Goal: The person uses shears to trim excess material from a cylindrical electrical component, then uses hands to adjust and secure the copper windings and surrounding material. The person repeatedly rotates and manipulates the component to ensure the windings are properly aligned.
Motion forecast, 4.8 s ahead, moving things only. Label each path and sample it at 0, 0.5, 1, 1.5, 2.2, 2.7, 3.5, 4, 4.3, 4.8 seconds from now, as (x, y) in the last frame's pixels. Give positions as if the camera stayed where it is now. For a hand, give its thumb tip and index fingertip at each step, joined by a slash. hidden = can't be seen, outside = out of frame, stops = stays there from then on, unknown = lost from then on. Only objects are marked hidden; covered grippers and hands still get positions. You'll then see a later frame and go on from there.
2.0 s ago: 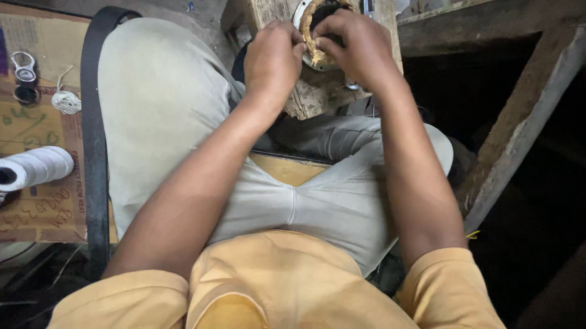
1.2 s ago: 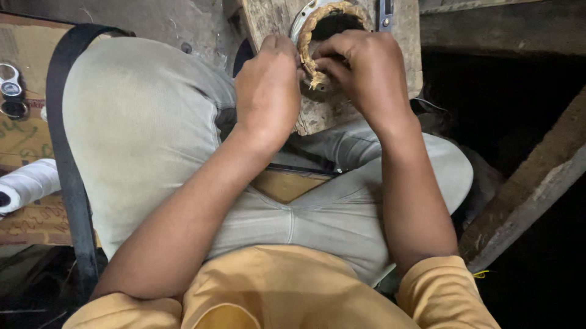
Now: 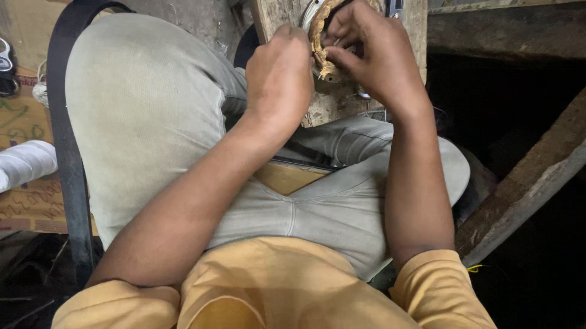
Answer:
motor stator with copper windings: (341, 35) (341, 34) (342, 34) (342, 28) (351, 24) (349, 28) (357, 27) (353, 29) (348, 30) (353, 32)
left hand: (298, 56)/(299, 47) (302, 53)/(299, 47) (306, 52)/(302, 47) (313, 51)/(302, 45) (317, 49)/(308, 44) (312, 62)/(307, 50) (324, 19)/(299, 28) (322, 5)/(296, 24) (336, 17)/(301, 28) (332, 24)/(316, 19)
right hand: (325, 49)/(334, 25) (327, 46)/(338, 28) (327, 48)/(332, 29) (329, 41)/(332, 19) (332, 38)/(337, 16) (329, 43)/(342, 21) (342, 38)/(350, 15) (338, 42)/(351, 42) (336, 50)/(347, 46) (333, 57)/(349, 52)

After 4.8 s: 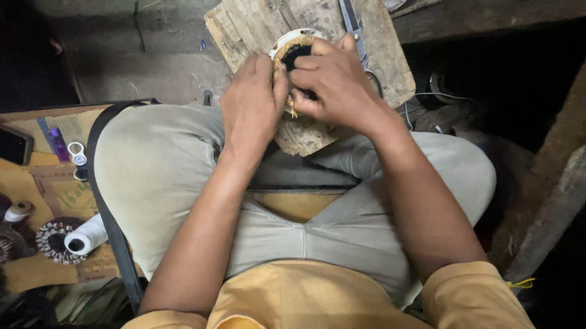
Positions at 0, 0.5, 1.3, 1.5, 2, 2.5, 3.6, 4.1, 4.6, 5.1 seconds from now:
motor stator with copper windings: (304, 71) (305, 79) (298, 76) (296, 79) (292, 70) (318, 35) (321, 31) (321, 30) (317, 42) (283, 78)
left hand: (282, 72)/(269, 72) (281, 69)/(270, 76) (262, 59)/(256, 74) (277, 71)/(254, 73) (274, 79)/(262, 50) (284, 74)/(252, 28) (285, 75)/(255, 27) (282, 70)/(256, 25) (284, 75)/(261, 39) (278, 85)/(249, 56)
right hand: (294, 96)/(306, 89) (319, 46)/(325, 28) (283, 110)/(293, 96) (288, 96)/(295, 88) (283, 100)/(286, 92) (306, 83)/(314, 76) (320, 80)/(320, 67) (318, 78)/(320, 74) (316, 79)/(321, 66) (290, 102)/(292, 92)

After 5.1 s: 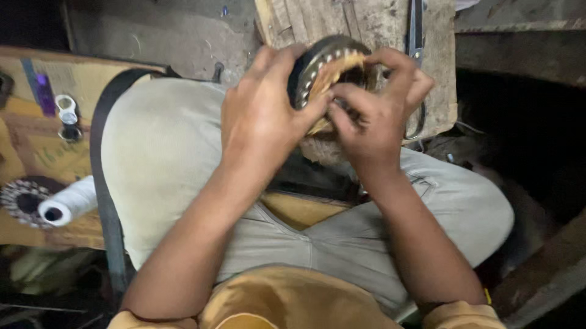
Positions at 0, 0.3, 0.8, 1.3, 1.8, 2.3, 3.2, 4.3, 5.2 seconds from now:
motor stator with copper windings: (331, 82) (330, 62) (339, 61) (337, 63) (340, 64) (328, 65) (335, 65) (331, 67) (331, 69)
left hand: (327, 92)/(300, 47) (314, 57)/(310, 22) (324, 65)/(320, 27) (324, 68)/(320, 28) (321, 65)/(317, 29) (296, 84)/(304, 68) (333, 99)/(312, 74) (327, 100)/(312, 63) (326, 103)/(311, 79)
right hand: (328, 108)/(335, 99) (338, 87)/(334, 72) (355, 78)/(354, 69) (361, 86)/(358, 77) (358, 78)/(351, 69) (339, 81)/(343, 70) (337, 80)/(340, 73) (338, 81)/(336, 75) (329, 90)/(327, 75)

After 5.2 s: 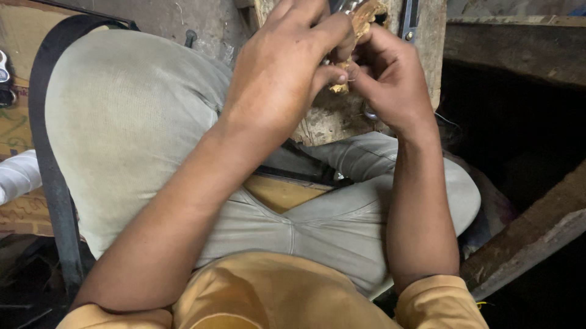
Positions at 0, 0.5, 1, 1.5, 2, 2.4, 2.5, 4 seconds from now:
motor stator with copper windings: (348, 40) (347, 41) (356, 36) (361, 26) (362, 27) (359, 27) (358, 27) (336, 1)
left hand: (342, 75)/(334, 45) (335, 74)/(331, 53) (339, 34)/(325, 17) (342, 21)/(326, 17) (353, 32)/(337, 11) (334, 40)/(340, 15) (331, 38)/(338, 14) outside
right hand: (339, 65)/(338, 49) (340, 67)/(337, 43) (348, 56)/(344, 28) (359, 39)/(351, 35) (349, 49)/(349, 43) (346, 50)/(349, 42) (353, 43)/(355, 39) (321, 76)/(344, 36)

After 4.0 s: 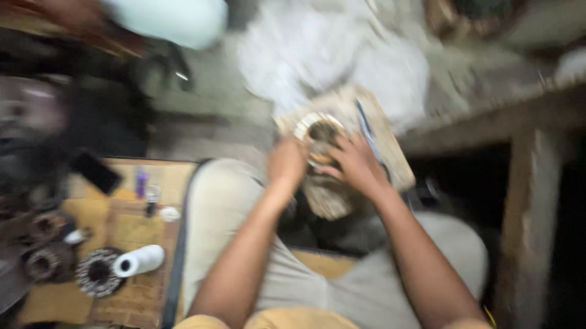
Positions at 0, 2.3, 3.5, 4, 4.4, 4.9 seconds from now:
motor stator with copper windings: (320, 141) (304, 89) hidden hidden hidden (286, 134)
left hand: (308, 141)/(296, 145) (307, 125)/(298, 123) unknown
right hand: (320, 171)/(327, 152) (299, 166)/(296, 154) (335, 199)/(328, 179) (335, 198)/(328, 176) (332, 197)/(330, 180) (336, 192)/(334, 174)

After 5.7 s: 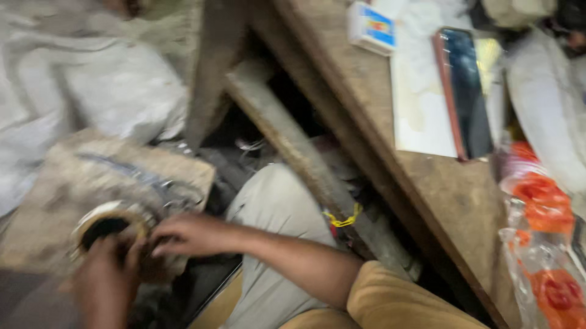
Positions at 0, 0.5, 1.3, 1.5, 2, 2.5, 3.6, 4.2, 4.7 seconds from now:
motor stator with copper windings: (112, 238) (112, 250) (111, 240) (117, 240) (123, 235) (125, 233) (121, 232) (113, 238) (121, 236)
left hand: (140, 243)/(127, 241) (142, 250)/(132, 244) (149, 254)/(132, 241) (145, 264)/(121, 244) (146, 256)/(139, 248) (146, 256)/(135, 249) (147, 256)/(128, 250) (146, 241)/(134, 235) (152, 230)/(133, 227)
right hand: (157, 257)/(154, 242) (151, 223)/(153, 223) (164, 233)/(142, 220) (158, 244)/(138, 224) (155, 248)/(149, 239) (175, 255)/(167, 254) (172, 205)/(178, 207) (164, 175)/(159, 176) (154, 209)/(136, 202)

